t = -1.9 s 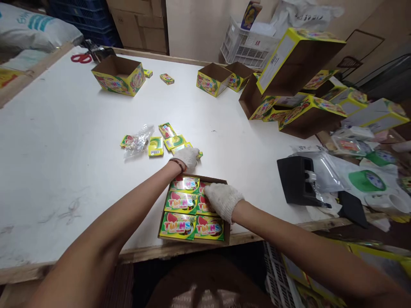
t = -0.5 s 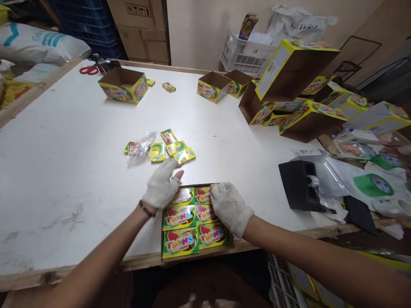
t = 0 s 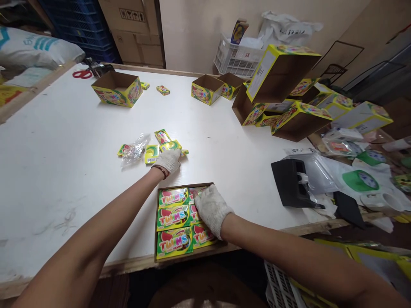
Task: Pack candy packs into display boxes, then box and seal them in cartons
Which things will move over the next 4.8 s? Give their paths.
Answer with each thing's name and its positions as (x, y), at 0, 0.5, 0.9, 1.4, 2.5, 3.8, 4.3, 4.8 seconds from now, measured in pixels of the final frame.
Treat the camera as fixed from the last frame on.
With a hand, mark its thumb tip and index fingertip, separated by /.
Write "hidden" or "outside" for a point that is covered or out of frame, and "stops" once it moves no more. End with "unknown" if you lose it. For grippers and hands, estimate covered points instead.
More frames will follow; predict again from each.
clear plastic wrapper: (136, 150) (136, 150) (136, 150) (136, 150) (136, 150) (136, 150) (98, 146) (69, 145)
yellow-green candy pack: (152, 154) (152, 154) (152, 154) (152, 154) (146, 156) (174, 199) hidden hidden
yellow-green candy pack: (170, 146) (170, 146) (170, 146) (173, 150) (197, 198) hidden hidden hidden
yellow-green candy pack: (181, 154) (199, 206) (201, 215) (201, 215) hidden hidden hidden hidden
left hand: (176, 160)/(178, 156) (191, 206)/(194, 197) (152, 167)/(152, 166) (167, 157)/(168, 152) (152, 160)/(142, 154) (181, 193)/(179, 193) (149, 144)/(146, 139) (208, 201)/(210, 197)
right hand: (210, 225)/(196, 197) (212, 204)/(206, 201) (214, 233)/(210, 232) (203, 241)/(191, 227) (203, 215)/(198, 209) (198, 198)/(193, 191) (206, 199)/(201, 180) (215, 186)/(208, 181)

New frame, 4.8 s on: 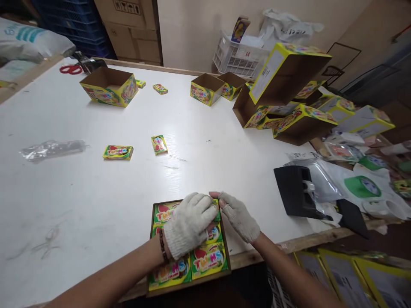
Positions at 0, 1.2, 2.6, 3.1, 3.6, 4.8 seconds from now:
yellow-green candy pack: (118, 152) (118, 152) (130, 173) (110, 241) hidden (163, 227)
yellow-green candy pack: (159, 145) (159, 145) (179, 157) (220, 192) (227, 201) hidden
left hand: (211, 219)/(214, 214) (209, 215)/(216, 208) (130, 178)/(127, 167) (102, 240)/(123, 208) unknown
right hand: (220, 201)/(211, 194) (221, 215)/(212, 199) (184, 166)/(175, 161) (219, 191)/(220, 187) (229, 216)/(230, 204) (177, 248)/(176, 217)

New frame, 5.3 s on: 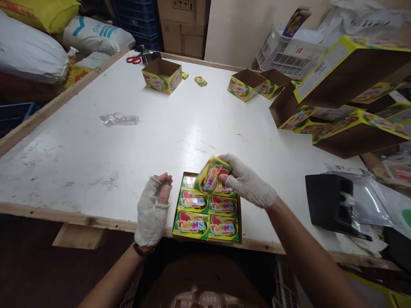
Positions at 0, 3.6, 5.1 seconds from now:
display box filled with candy packs: (207, 208) hidden (234, 186)
empty yellow display box: (162, 75) (191, 76) (255, 121)
yellow-green candy pack: (200, 81) (200, 81) (193, 159)
right hand: (216, 177)/(211, 164) (195, 72)/(195, 73) (234, 165)/(230, 154)

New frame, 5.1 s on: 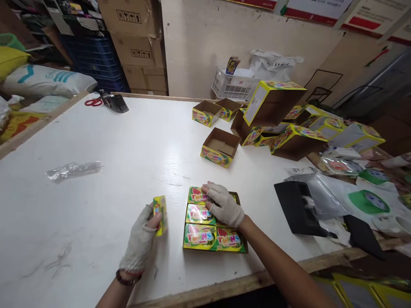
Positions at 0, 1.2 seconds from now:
display box filled with candy packs: (215, 221) (222, 234)
yellow-green candy pack: (159, 215) (232, 230)
left hand: (161, 211)/(161, 201) (217, 249)/(218, 224)
right hand: (207, 200)/(202, 190) (249, 227)/(244, 220)

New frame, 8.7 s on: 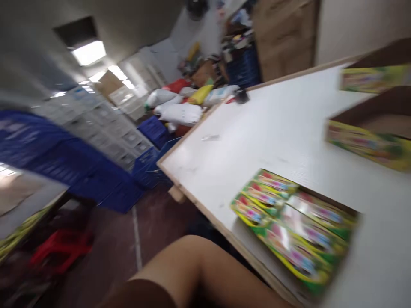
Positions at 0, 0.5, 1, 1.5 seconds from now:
display box filled with candy packs: (294, 227) (294, 227) (294, 227) (288, 216)
yellow-green candy pack: hidden hidden (205, 280) (283, 211)

